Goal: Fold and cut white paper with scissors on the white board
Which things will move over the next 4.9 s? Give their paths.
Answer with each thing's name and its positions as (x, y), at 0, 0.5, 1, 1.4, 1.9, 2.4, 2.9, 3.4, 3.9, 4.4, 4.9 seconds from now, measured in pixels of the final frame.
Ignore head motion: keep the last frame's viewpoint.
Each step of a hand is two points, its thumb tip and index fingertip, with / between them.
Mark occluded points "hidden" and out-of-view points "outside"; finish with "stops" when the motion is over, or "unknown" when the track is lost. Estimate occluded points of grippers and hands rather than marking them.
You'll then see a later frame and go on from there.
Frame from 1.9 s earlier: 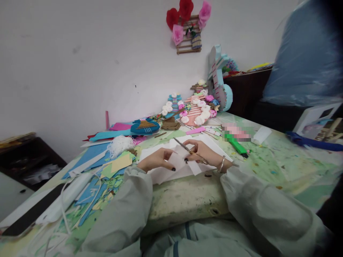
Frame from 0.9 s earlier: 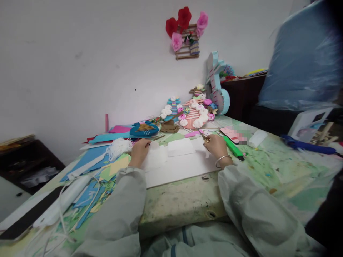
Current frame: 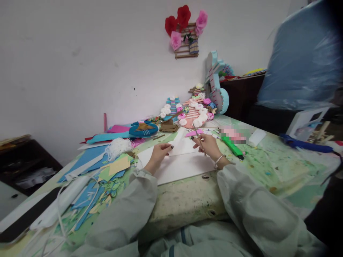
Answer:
metal scissors: (199, 140) (191, 146) (190, 152) (189, 151) (191, 146) (190, 148) (189, 154) stops
thin white paper sheet: (179, 141) (182, 148) (179, 168) (179, 169) (177, 163) (179, 166) (164, 160) (169, 163) stops
left hand: (174, 148)/(174, 148) (187, 159)/(189, 157) (176, 153)/(179, 149) (182, 159)/(183, 156) (173, 148)/(173, 152) (179, 157)/(179, 151) (165, 146)/(162, 142) (168, 150)/(166, 147) (171, 153)/(168, 150) (173, 157)/(172, 151) (169, 156)/(173, 149)
right hand: (191, 139)/(195, 142) (186, 149)/(187, 148) (186, 161)/(184, 157) (185, 160)/(184, 157) (188, 154)/(185, 149) (187, 155)/(185, 150) (198, 145)/(189, 167) (200, 149)/(185, 170) (202, 155)/(184, 169) (200, 152)/(185, 167) (192, 159)/(187, 169)

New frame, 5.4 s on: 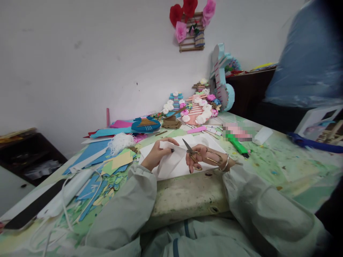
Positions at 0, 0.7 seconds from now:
right hand: (201, 155)/(189, 164) (193, 156)/(190, 164)

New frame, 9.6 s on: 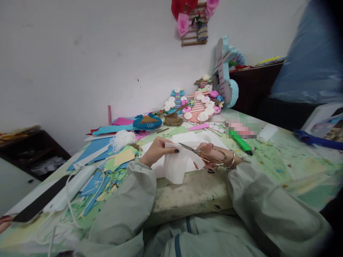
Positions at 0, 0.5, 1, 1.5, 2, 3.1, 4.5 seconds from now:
metal scissors: hidden hidden (194, 155) (194, 152) (210, 133) (210, 134) (199, 139)
thin white paper sheet: (177, 164) (177, 168) (177, 169) (177, 169) (161, 161) (163, 153) (187, 142)
white paper strip: (196, 160) (197, 169) (198, 169) (198, 169) (203, 144) (204, 141) hidden
left hand: (179, 151)/(179, 150) (185, 158)/(185, 156) (188, 158)/(189, 155) (186, 156)/(185, 156) (153, 154)/(157, 147) (172, 145)/(174, 139) (182, 141)/(181, 135)

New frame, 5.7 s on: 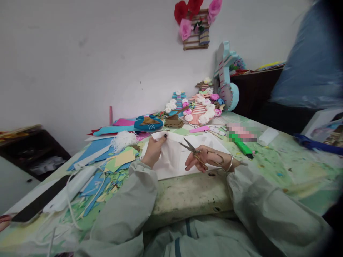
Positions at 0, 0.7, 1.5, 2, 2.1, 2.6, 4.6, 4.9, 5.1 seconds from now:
thin white paper sheet: (170, 151) (173, 154) (175, 158) (174, 157) (174, 157) (175, 158) (173, 158) (174, 160) (174, 162)
left hand: (167, 135)/(166, 134) (171, 137)/(170, 136) (180, 150)/(171, 146) (179, 150)/(171, 144) (179, 149)/(171, 145) (180, 150)/(172, 145) (177, 148)/(176, 140) (181, 150)/(180, 143) (184, 152)/(184, 146)
right hand: (200, 153)/(187, 166) (207, 141)/(188, 167) (205, 149)/(188, 169) (202, 153)/(194, 168) (205, 150)/(191, 168) (203, 150)/(193, 169) unknown

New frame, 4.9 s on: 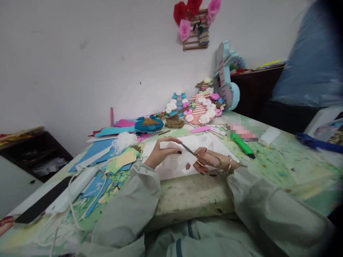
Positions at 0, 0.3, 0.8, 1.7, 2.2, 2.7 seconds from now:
thin white paper sheet: (175, 161) (175, 163) (175, 162) (176, 167) (177, 168) (176, 164)
left hand: (181, 151)/(181, 143) (185, 152)/(185, 146) (181, 153)/(183, 144) (180, 155)/(180, 154) (184, 154)/(183, 153) (174, 146)/(176, 150)

